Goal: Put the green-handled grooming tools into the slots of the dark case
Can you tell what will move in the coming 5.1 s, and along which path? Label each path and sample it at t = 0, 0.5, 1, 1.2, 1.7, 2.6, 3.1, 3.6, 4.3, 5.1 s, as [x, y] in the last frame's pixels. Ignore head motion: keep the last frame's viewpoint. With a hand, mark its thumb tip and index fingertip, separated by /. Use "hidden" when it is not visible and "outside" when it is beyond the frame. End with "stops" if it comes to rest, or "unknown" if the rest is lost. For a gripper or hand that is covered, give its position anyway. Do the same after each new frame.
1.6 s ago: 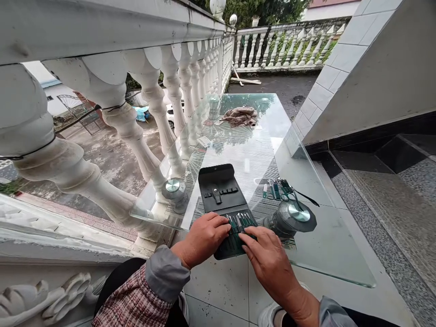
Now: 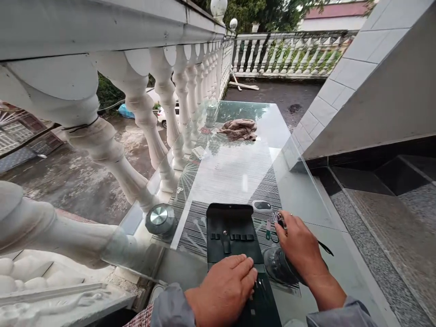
larger nail clipper: [280, 221] [256, 226] [228, 221] [228, 221] [224, 235] [288, 219] stops
small green-handled scissors: hidden [279, 238] [279, 238] [279, 238] [279, 238] [279, 238] [276, 232] [273, 234] [272, 234] [294, 283]
left hand: [255, 292]/[258, 275] [223, 250]/[232, 222] [214, 249]/[225, 250] [214, 247]/[223, 247] [218, 236]/[220, 241] [231, 247]/[238, 245] [238, 259]/[238, 263] [245, 279]/[247, 274] [243, 277]/[244, 272] [246, 279]/[249, 273]
right hand: [278, 224]/[277, 212] [256, 225]/[256, 210] [229, 224]/[229, 212] [228, 224]/[228, 212] [228, 224]/[223, 227] [292, 222]/[291, 219] [278, 233]/[276, 230] [285, 237]/[275, 234] [287, 239]/[276, 235] [300, 302]/[291, 282]

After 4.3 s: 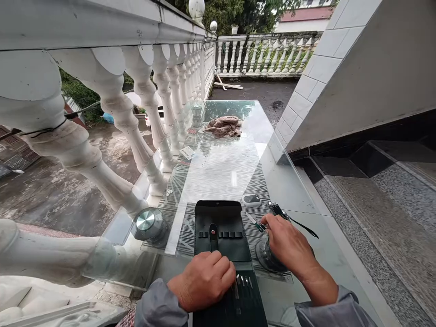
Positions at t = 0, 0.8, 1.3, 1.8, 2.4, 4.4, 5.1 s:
dark manicure case: [223, 262] [227, 261] [227, 265] [226, 268] [220, 269] [226, 271] [226, 271]
small green-handled scissors: [260, 226] [282, 272] hidden hidden [207, 265] [201, 265] [202, 260]
flat green-handled metal tool: [253, 221] [253, 221] [253, 221] [253, 221] [253, 221] hidden [259, 280]
left hand: [231, 273]/[233, 268] [234, 274]/[237, 268] [233, 275]/[236, 269] [238, 286]/[239, 277] [207, 280]/[214, 269] [202, 266]/[203, 264] [196, 256]/[202, 254]
right hand: [274, 229]/[264, 226] [289, 289]/[279, 271] unknown

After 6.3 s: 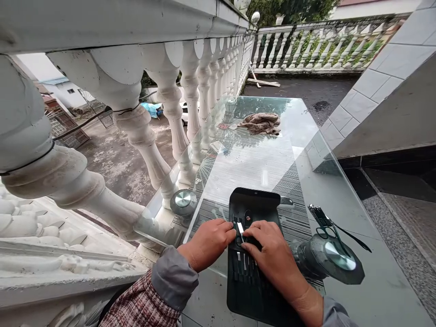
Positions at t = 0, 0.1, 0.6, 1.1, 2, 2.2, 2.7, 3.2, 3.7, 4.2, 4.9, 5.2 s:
larger nail clipper: [316, 214] [316, 214] [316, 214] [316, 214] [316, 214] [316, 214] [316, 214] [316, 211] [338, 212] [292, 219] [261, 208] [261, 209]
flat green-handled metal tool: [241, 232] [241, 231] [239, 223] [239, 222] [239, 215] stops
left hand: [232, 235]/[235, 237] [232, 235]/[234, 237] [232, 234]/[234, 237] [227, 237]/[235, 237] [240, 237]/[240, 230] [248, 237]/[248, 234] [259, 229]/[259, 230] [259, 232]/[260, 233] [262, 245]/[264, 241] [263, 247]/[264, 243] stops
right hand: [245, 241]/[244, 238] [245, 242]/[246, 241] [243, 232]/[244, 233] [250, 226]/[247, 228] [345, 221]/[351, 210] [375, 227]/[379, 218] [336, 214]/[329, 205] [326, 209]/[320, 201] [341, 206]/[335, 196] [294, 209]/[289, 205] [264, 202]/[264, 200] [263, 203]/[263, 202]

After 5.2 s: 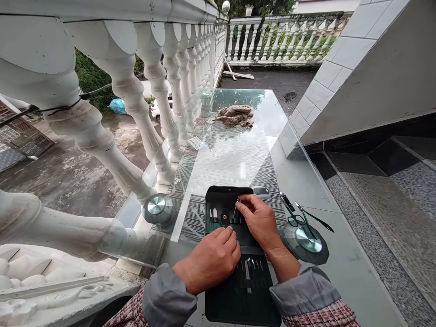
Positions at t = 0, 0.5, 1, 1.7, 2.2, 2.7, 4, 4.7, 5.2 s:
larger nail clipper: [236, 208] [236, 209] [232, 208] [233, 207] [237, 212] [236, 221] stops
smaller nail clipper: [287, 203] [287, 203] [287, 203] [287, 203] [287, 203] [287, 203] [243, 210] [241, 214] [236, 221]
right hand: [236, 202]/[237, 201] [236, 202]/[237, 201] [234, 202]/[235, 201] [234, 200]/[235, 198] [236, 205]/[235, 204] [242, 210]/[235, 213] [247, 202]/[250, 199] [239, 202]/[240, 205] [235, 206]/[228, 209]

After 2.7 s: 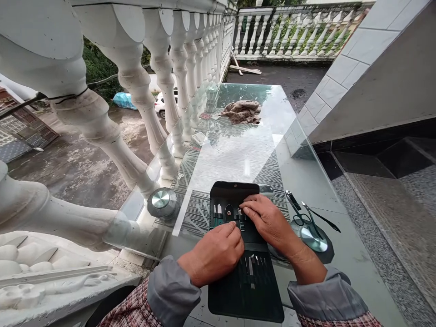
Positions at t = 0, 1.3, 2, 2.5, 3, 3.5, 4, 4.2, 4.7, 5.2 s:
smaller nail clipper: [292, 201] [248, 207] [246, 210] [241, 217] [244, 223] [247, 219] stops
green-handled scissors: [300, 217] [300, 217] [300, 217] [300, 217] [300, 217] [294, 217] [294, 237] [304, 249] [310, 292] [286, 273]
right hand: [247, 206]/[240, 209] [253, 198]/[256, 196] [244, 198]/[245, 202] [241, 203]/[233, 205] [244, 208]/[236, 209] [298, 220]/[301, 224] [303, 243]/[307, 250] [308, 258]/[306, 255] outside/[308, 305] unknown

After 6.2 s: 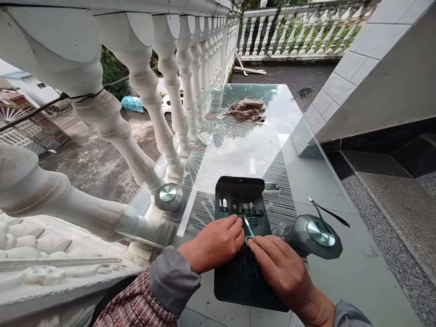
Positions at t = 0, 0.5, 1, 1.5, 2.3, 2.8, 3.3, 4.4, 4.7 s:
green-handled scissors: [251, 233] [249, 232] [247, 226] [245, 224] [252, 226] [253, 225] [253, 225] hidden hidden
green-handled cuticle nipper: [324, 213] [324, 213] [324, 213] [324, 213] [324, 213] [324, 213] [324, 210] [274, 225] [267, 219]
left hand: [241, 238]/[241, 235] [240, 238]/[240, 234] [239, 238]/[239, 235] [240, 238]/[239, 236] [246, 241]/[250, 233] [245, 240]/[249, 233] [245, 238]/[248, 233] [256, 247]/[259, 232] [255, 246]/[257, 232]
right hand: [260, 255]/[247, 245] [257, 253]/[243, 243] [255, 244]/[245, 237] [256, 237]/[247, 236] [266, 233]/[255, 223] [272, 229]/[263, 215] [343, 222]/[333, 214] [287, 234]/[273, 224] [280, 225]/[269, 217]

